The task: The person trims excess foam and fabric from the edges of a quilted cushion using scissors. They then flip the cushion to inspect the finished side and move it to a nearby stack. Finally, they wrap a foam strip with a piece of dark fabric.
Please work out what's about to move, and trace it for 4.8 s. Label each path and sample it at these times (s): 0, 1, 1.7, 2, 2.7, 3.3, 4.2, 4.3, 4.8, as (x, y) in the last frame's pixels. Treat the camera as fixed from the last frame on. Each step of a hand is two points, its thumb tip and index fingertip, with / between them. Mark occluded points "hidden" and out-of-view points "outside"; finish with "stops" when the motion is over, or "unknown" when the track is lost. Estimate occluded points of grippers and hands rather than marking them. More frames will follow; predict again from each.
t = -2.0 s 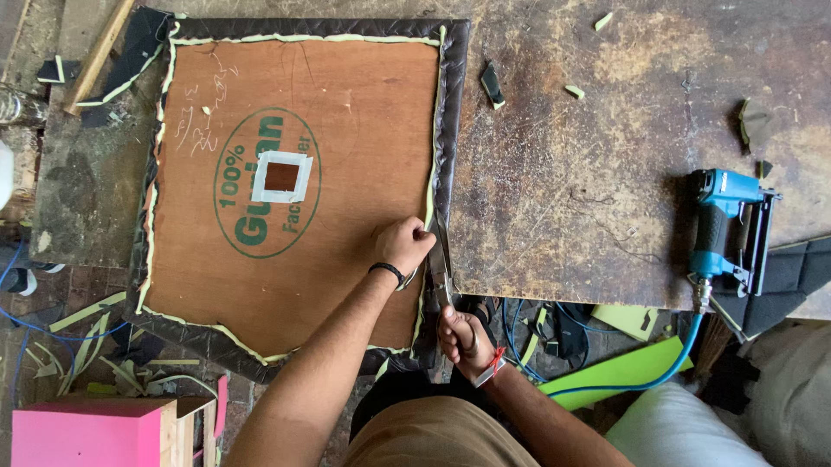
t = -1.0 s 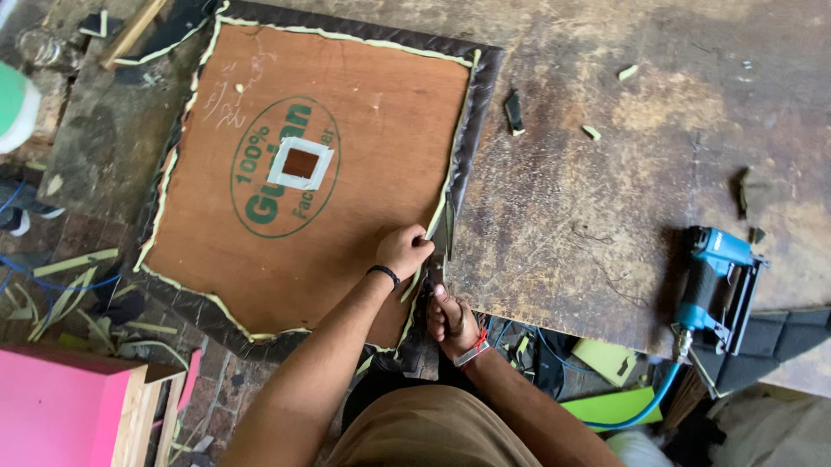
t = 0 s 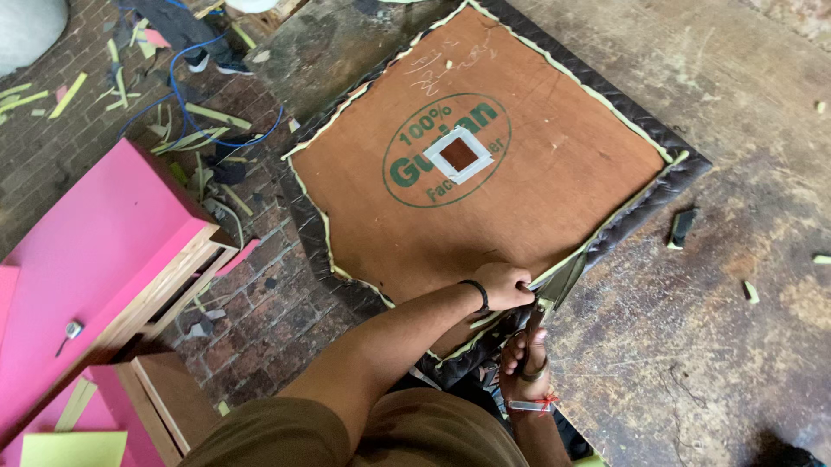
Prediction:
quilted brown cushion with plywood back: (478, 176) (478, 176) (478, 176) (478, 176) (459, 175) (436, 172) (425, 176) stops
large metal scissors: (541, 306) (529, 300) (537, 281) (541, 278) (545, 278) (493, 309) (486, 309) (486, 310) (491, 305)
long foam and fabric trimming: (532, 285) (550, 290) (556, 298) (557, 301) (587, 300) (587, 300) (540, 283) (539, 287) (528, 288)
left hand: (530, 296)/(521, 292) (498, 296)/(488, 291) (489, 295)/(481, 288) (486, 295)/(476, 288) (485, 336)/(503, 281) (423, 317)/(432, 293) (529, 271)/(521, 266) (535, 270)/(529, 264) (534, 260)/(531, 258)
right hand: (546, 329)/(522, 341) (525, 317)/(509, 336) (537, 297)/(523, 318) (547, 300)/(522, 315) (549, 294)/(528, 312) (485, 329)/(468, 344) (462, 322)/(447, 345) (465, 323)/(447, 345) (469, 320)/(452, 340)

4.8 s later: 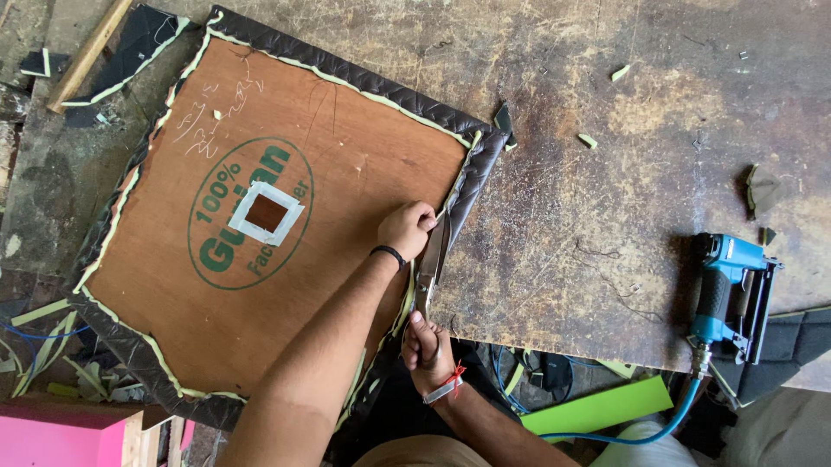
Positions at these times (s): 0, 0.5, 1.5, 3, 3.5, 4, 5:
quilted brown cushion with plywood back: (282, 227) (282, 227) (282, 227) (282, 227) (282, 227) (286, 223) (249, 225)
large metal scissors: (426, 285) (434, 275) (449, 253) (458, 242) (486, 274) (508, 270) (526, 266)
long foam and fabric trimming: (410, 288) (412, 278) (413, 265) (411, 262) (420, 299) (459, 335) hidden
left hand: (432, 219)/(429, 219) (434, 220)/(431, 219) (432, 225)/(429, 228) (426, 235)/(422, 239) (430, 284)/(428, 285) (412, 301)/(419, 258) (443, 264)/(438, 262)
right hand: (418, 314)/(417, 340) (438, 298)/(428, 320) (458, 270)/(445, 293) (464, 261)/(459, 286) (487, 297)/(493, 324) (506, 296)/(514, 321) (558, 287)/(575, 274)

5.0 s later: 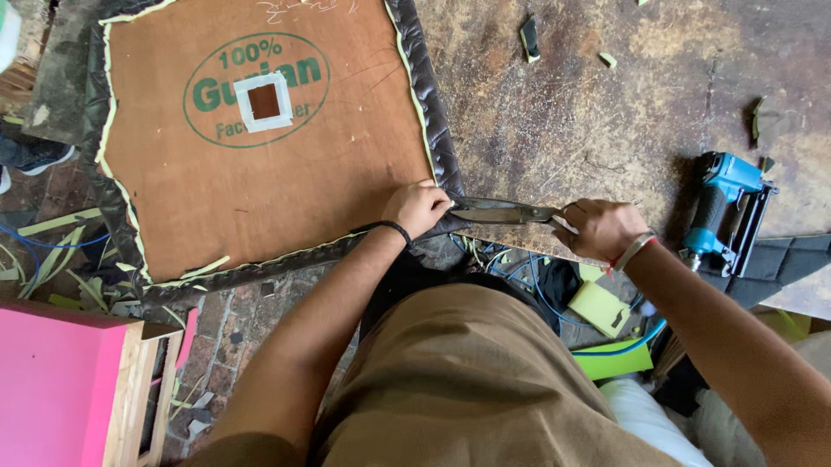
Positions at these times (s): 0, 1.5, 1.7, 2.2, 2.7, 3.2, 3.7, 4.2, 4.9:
large metal scissors: (530, 214) (499, 216) (494, 248) (479, 302) (456, 302) (454, 299) (451, 290) (459, 278) (458, 260)
curved pale yellow foam strip: (427, 149) (427, 149) (427, 149) (429, 158) (430, 170) (430, 165) (431, 166) (429, 160) (428, 156)
left hand: (450, 204)/(445, 202) (412, 172)/(409, 163) (425, 192)/(431, 184) (428, 208)/(436, 203) (434, 225)/(429, 225) (436, 220)/(428, 221) (433, 213)/(427, 214) stops
right hand: (559, 234)/(576, 226) (505, 244)/(513, 255) (512, 272)/(514, 296) (505, 313)/(496, 345) (482, 320)/(466, 350) (465, 321)/(471, 350) (459, 312)/(468, 343) (479, 296)/(475, 326) (471, 274)/(482, 303)

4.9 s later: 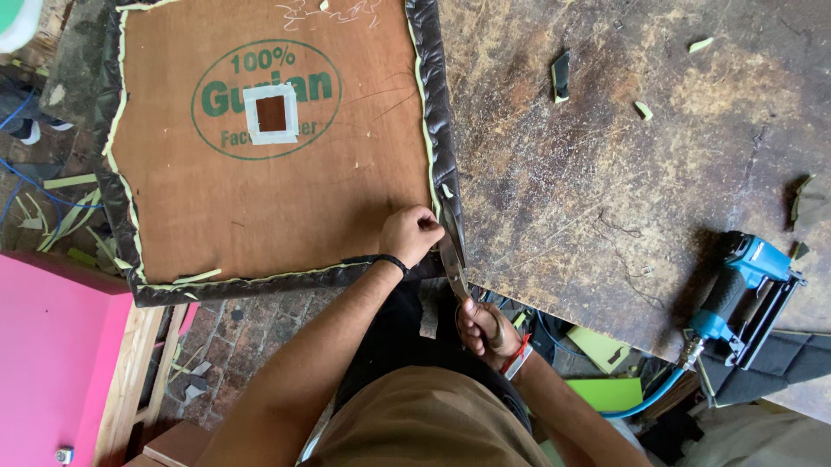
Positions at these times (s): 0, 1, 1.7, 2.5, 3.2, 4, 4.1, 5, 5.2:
large metal scissors: (458, 280) (457, 263) (457, 249) (458, 241) (462, 219) (461, 206) (460, 204) (455, 206) (462, 216)
curved pale yellow foam strip: (432, 192) (432, 193) (428, 193) (425, 187) (421, 184) (420, 178) (420, 177) (324, 80) (324, 80)
left hand: (439, 226)/(432, 224) (431, 221)/(424, 223) (421, 222)/(418, 228) (414, 222)/(413, 229) (409, 226)/(407, 233) (412, 235)/(406, 241) (411, 236)/(403, 241) (381, 187)/(387, 182) (406, 167)/(413, 167)
right hand: (470, 297)/(477, 327) (469, 284)/(477, 313) (467, 266)/(469, 293) (468, 257)/(474, 290) (483, 229)/(477, 260) (469, 226)/(484, 252) (470, 221)/(483, 249) (462, 222)/(467, 248) (466, 237)/(477, 262)

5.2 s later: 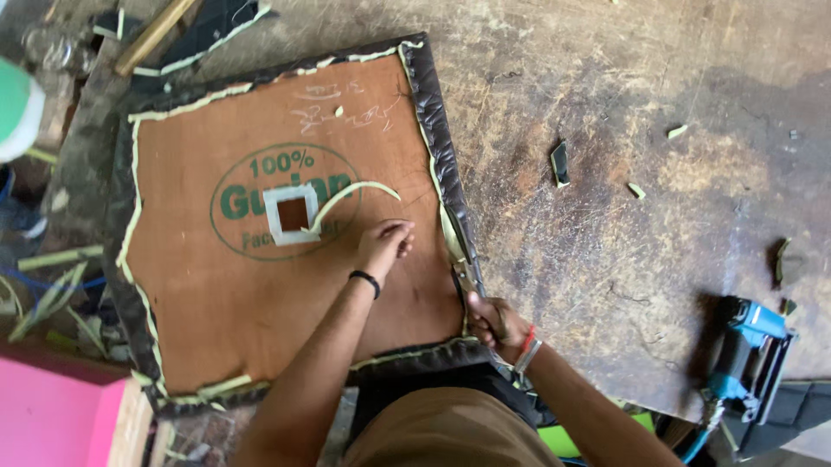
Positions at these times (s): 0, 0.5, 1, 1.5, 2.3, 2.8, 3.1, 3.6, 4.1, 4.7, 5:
large metal scissors: (465, 274) (462, 253) (466, 239) (472, 238) (472, 233) (468, 224) (463, 212) (470, 203) (462, 190) (457, 171) (460, 189)
short pale yellow foam strip: hidden (439, 193) (429, 191) (422, 184) (422, 183) (423, 186) (424, 188) (423, 189) (423, 194) (424, 193) (386, 193)
left hand: (406, 228)/(411, 227) (444, 215)/(435, 216) (437, 214)/(428, 216) (426, 194)/(418, 197) (422, 199)/(418, 196) (424, 205)/(418, 202) (427, 208)/(419, 204) (420, 201)/(421, 203) (421, 211)/(422, 210) (421, 214)/(420, 216) (378, 205)/(385, 209)
right hand: (472, 295)/(484, 318) (483, 304)/(492, 332) (476, 289)/(487, 317) (470, 288)/(484, 316) (471, 289)/(484, 314) (465, 285)/(480, 308) (463, 274)/(477, 298) (481, 267)/(481, 297) (469, 257)/(477, 283) (463, 244)/(477, 267) (468, 255)/(479, 279)

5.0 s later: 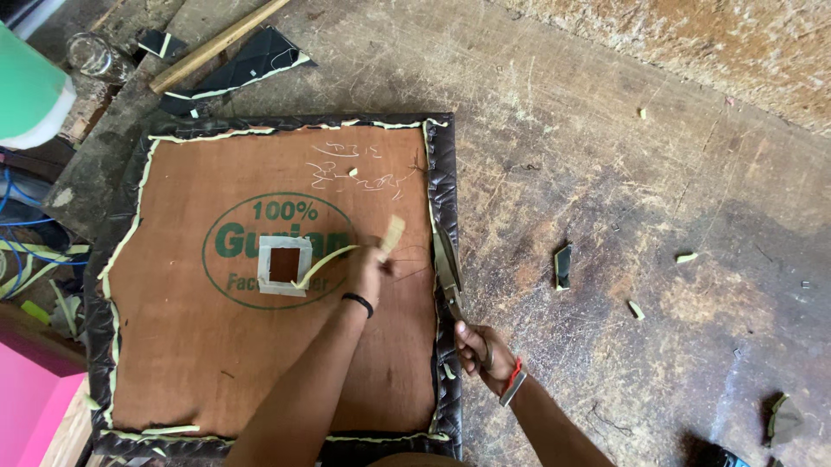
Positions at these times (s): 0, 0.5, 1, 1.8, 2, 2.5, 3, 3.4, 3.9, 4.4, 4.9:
quilted brown cushion with plywood back: (278, 282) (278, 282) (278, 282) (278, 282) (278, 282) (297, 279) (188, 286) (253, 153) (306, 286) (317, 266) (346, 248)
large metal scissors: (453, 297) (438, 257) (443, 282) (563, 292) (558, 287) (539, 295) stops
short pale yellow foam strip: (391, 237) (429, 219) (409, 196) (401, 246) (277, 292) hidden hidden hidden hidden hidden hidden
left hand: (380, 248)/(386, 253) (417, 194)/(415, 168) (379, 172)/(383, 173) (389, 260)/(388, 256) (274, 313)/(271, 313) (195, 377)/(211, 362) (144, 269)/(101, 261) outside (444, 303)/(454, 252) (373, 330)/(378, 292) (360, 333)/(357, 295)
right hand: (459, 321)/(465, 346) (454, 288)/(453, 316) (464, 342)/(474, 368) (552, 325)/(563, 335) (551, 317)/(568, 307) (468, 280)/(499, 274) (501, 251)/(504, 225) (462, 301)/(434, 298) (470, 346)/(465, 388) (383, 388)/(372, 395) (518, 314)/(539, 300)

